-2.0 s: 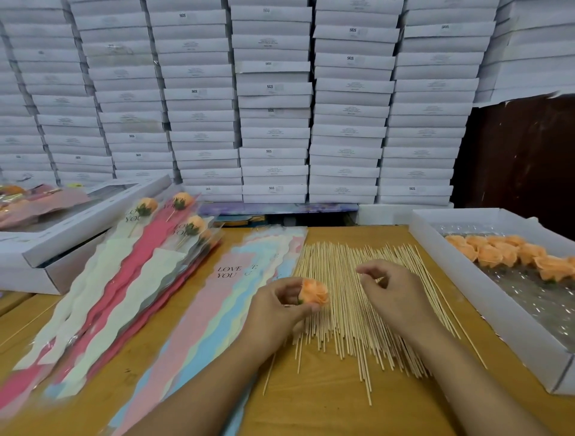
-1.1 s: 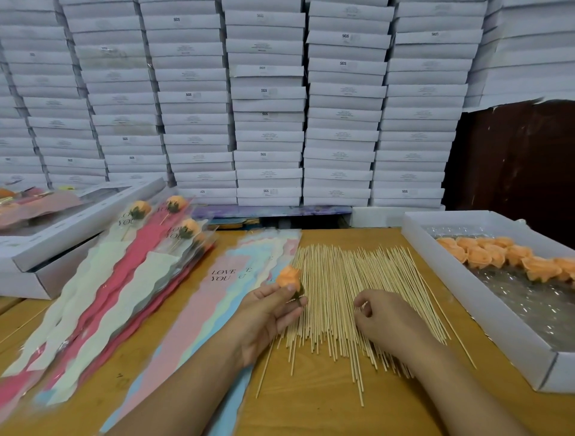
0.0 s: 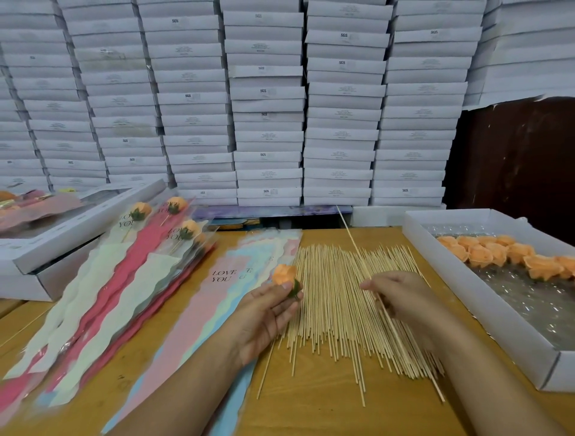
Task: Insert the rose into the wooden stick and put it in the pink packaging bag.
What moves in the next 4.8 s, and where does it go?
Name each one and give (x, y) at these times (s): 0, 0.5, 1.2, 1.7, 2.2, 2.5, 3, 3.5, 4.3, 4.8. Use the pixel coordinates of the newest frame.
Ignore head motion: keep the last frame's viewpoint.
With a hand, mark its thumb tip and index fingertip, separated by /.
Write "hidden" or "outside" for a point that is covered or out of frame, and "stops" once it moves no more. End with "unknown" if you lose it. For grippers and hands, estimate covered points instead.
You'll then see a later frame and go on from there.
orange rose head: (285, 277) (279, 274) (264, 268) (265, 268) (265, 269) (264, 269) (260, 270) (261, 270) (263, 269) (282, 212)
thin wooden stick: (385, 306) (386, 276) (378, 303) (380, 304) (380, 304) (377, 308) (372, 310) (371, 311) (373, 312) (372, 286)
left hand: (292, 288)/(300, 283) (289, 285)/(296, 279) (274, 274)/(279, 269) (273, 274)/(280, 269) (273, 275)/(280, 270) (275, 276)/(280, 271) (271, 277)/(276, 272) (273, 276)/(276, 271) (273, 275)/(280, 271) (277, 270)/(269, 259)
right hand: (360, 285)/(359, 294) (393, 281)/(379, 268) (389, 310)/(384, 309) (388, 309)/(382, 305) (386, 310)/(382, 307) (382, 313)/(376, 309) (377, 315)/(379, 321) (370, 317)/(377, 321) (376, 308)/(384, 331) (384, 294)/(376, 297)

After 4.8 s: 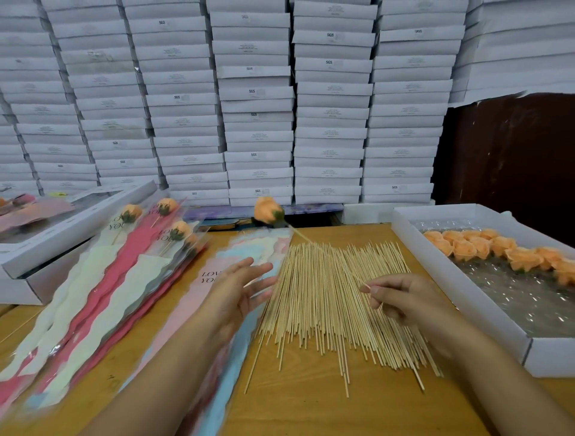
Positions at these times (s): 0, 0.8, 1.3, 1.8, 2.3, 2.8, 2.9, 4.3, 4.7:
orange rose head: (268, 211) (352, 197) (364, 187) (349, 199) (335, 220) (335, 218) stops
thin wooden stick: (357, 281) (370, 306) (341, 300) (341, 321) (346, 330) (351, 328) stops
pink LOVE YOU packaging bag: (169, 333) (169, 333) (169, 333) (169, 333) (217, 265) (192, 313) (189, 317) (184, 323) (183, 321)
left hand: (264, 268)/(257, 258) (238, 255)/(242, 242) (340, 335)/(335, 343) (357, 368)/(358, 371) (218, 286)/(224, 285) (213, 291)/(187, 285) (212, 290)/(185, 292) (184, 290)/(183, 289) (203, 269)/(204, 268)
right hand: (369, 289)/(360, 291) (363, 299)/(352, 287) (336, 296)/(332, 286) (337, 265)/(333, 257) (336, 287)/(329, 278) (341, 293)/(331, 282) stops

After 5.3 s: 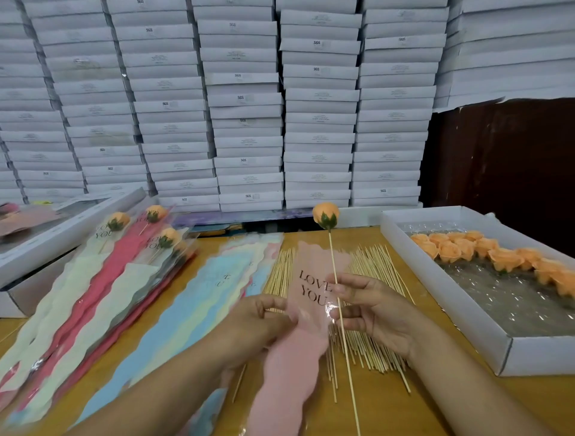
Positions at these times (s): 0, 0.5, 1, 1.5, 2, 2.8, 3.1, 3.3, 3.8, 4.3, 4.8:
orange rose head: (326, 216) (326, 216) (307, 221) (350, 209) (341, 199) (330, 168) (319, 163) (317, 157) (346, 172) (314, 184) (315, 179)
thin wooden stick: (342, 330) (342, 330) (336, 339) (337, 323) (330, 311) (328, 281) (324, 277) (326, 273) (339, 280) (329, 292) (328, 291)
pink LOVE YOU packaging bag: (292, 373) (314, 369) (305, 381) (303, 401) (304, 399) (314, 395) (314, 394) (317, 393) (309, 389) (308, 398) (297, 399)
left hand: (295, 316)/(301, 317) (303, 420)/(285, 402) (301, 274)/(305, 289) (321, 314)/(325, 324) (336, 336)/(328, 319) (336, 341)/(332, 324) (334, 333)/(328, 319) (312, 302)/(329, 316) (298, 297)/(312, 307) (301, 293)/(315, 303) (310, 305)/(305, 300)
right hand: (330, 294)/(320, 284) (331, 295)/(320, 285) (323, 306)/(310, 297) (337, 279)/(329, 267) (326, 277)/(323, 272) (320, 294)/(319, 294) (318, 303)/(315, 311) (321, 301)/(316, 309) (328, 297)/(325, 298) (319, 311)/(320, 317) (320, 312)/(319, 316)

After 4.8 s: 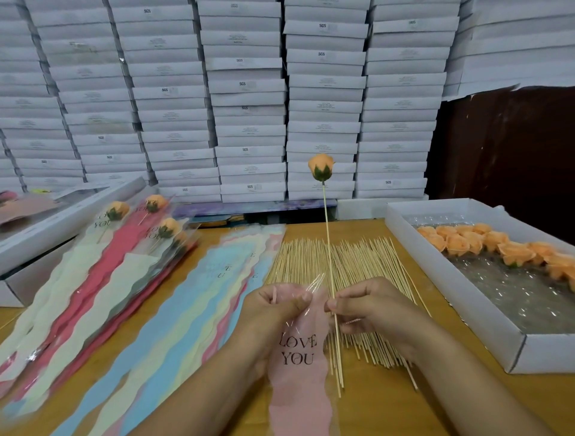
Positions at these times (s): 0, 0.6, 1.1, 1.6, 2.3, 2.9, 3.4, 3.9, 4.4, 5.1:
orange rose head: (321, 167) (347, 108) (347, 77) (330, 110) (335, 122) (328, 138) (331, 134) (333, 135) (326, 156) (308, 177)
thin wooden stick: (332, 284) (347, 230) (335, 204) (323, 227) (324, 238) (323, 249) (321, 250) (321, 252) (318, 272) (310, 307)
pink LOVE YOU packaging bag: (300, 396) (301, 396) (302, 397) (305, 399) (311, 397) (319, 398) (320, 398) stops
left hand: (314, 298)/(308, 293) (328, 309)/(314, 294) (331, 307)/(314, 296) (325, 304)/(316, 308) (324, 305)/(318, 306) (330, 320)/(322, 292) (316, 296)/(319, 302) (320, 307)/(323, 305) (320, 305)/(323, 306) (319, 299)/(323, 299)
right hand: (324, 306)/(322, 309) (338, 248)/(336, 251) (327, 225)/(325, 228) (314, 244)/(312, 248) (311, 263)/(311, 267) (322, 240)/(310, 220) (317, 245)/(309, 225) (316, 249)/(310, 231) (317, 233)/(308, 221) (319, 244)/(297, 261)

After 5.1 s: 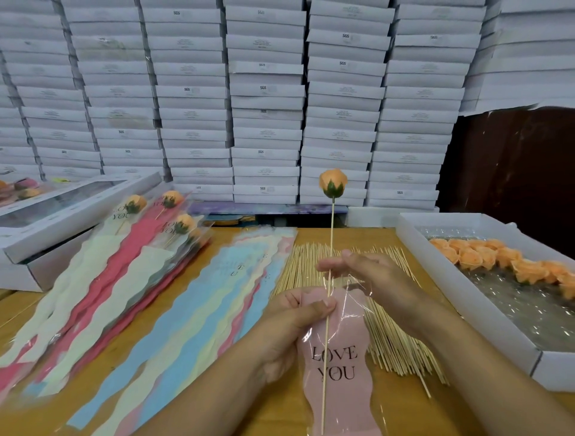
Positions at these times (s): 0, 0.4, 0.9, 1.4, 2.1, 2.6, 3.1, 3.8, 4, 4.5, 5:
orange rose head: (333, 183) (328, 190) (325, 208) (327, 217) (331, 226) (329, 248) (322, 248) (344, 213) (364, 196) (349, 179) (352, 158)
thin wooden stick: (328, 310) (330, 315) (326, 329) (325, 333) (323, 340) (320, 361) (325, 364) (327, 335) (335, 319) (340, 299) (340, 272)
pink LOVE YOU packaging bag: (340, 401) (339, 403) (337, 401) (336, 401) (335, 402) (335, 404) (336, 403) (336, 410) (333, 415) (335, 411) (336, 411)
left hand: (337, 303)/(339, 303) (338, 308)/(341, 303) (337, 303)/(338, 302) (334, 302)/(340, 303) (336, 304)/(338, 310) (335, 303)/(339, 307) (336, 300)/(337, 305) (343, 315)/(340, 309) (346, 321)/(344, 319) (348, 325)/(346, 315) (340, 310)/(343, 312)
right hand: (341, 249)/(317, 264) (343, 231)/(315, 240) (346, 238)/(313, 247) (353, 235)/(316, 249) (359, 233)/(320, 241) (363, 250)/(317, 269) (357, 245)/(311, 270) (340, 241)/(331, 231) (351, 232)/(357, 213) (343, 245)/(339, 241) (338, 249)/(334, 245)

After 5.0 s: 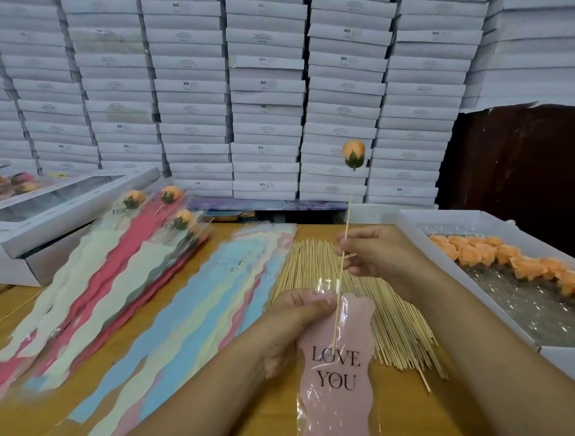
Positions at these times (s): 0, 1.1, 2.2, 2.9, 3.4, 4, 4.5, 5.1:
orange rose head: (354, 154) (352, 103) (345, 148) (333, 171) (342, 189) (333, 215) (343, 227) (346, 247)
thin wooden stick: (341, 268) (355, 225) (339, 269) (334, 289) (339, 311) (337, 334) (339, 341) (340, 353)
pink LOVE YOU packaging bag: (337, 405) (333, 396) (329, 397) (326, 397) (323, 402) (324, 399) (322, 401) (322, 404)
left hand: (341, 305)/(344, 308) (336, 303)/(333, 296) (344, 317)/(338, 300) (342, 319)/(335, 304) (345, 326)/(338, 316) (338, 319)/(339, 305) (344, 330)/(334, 314) (344, 334)/(328, 309)
right hand: (339, 244)/(335, 241) (349, 214)/(345, 213) (332, 243)/(331, 242) (340, 235)/(323, 242) (349, 224)/(334, 219) (349, 256)/(324, 254) (352, 249)/(329, 250) (359, 233)/(362, 227)

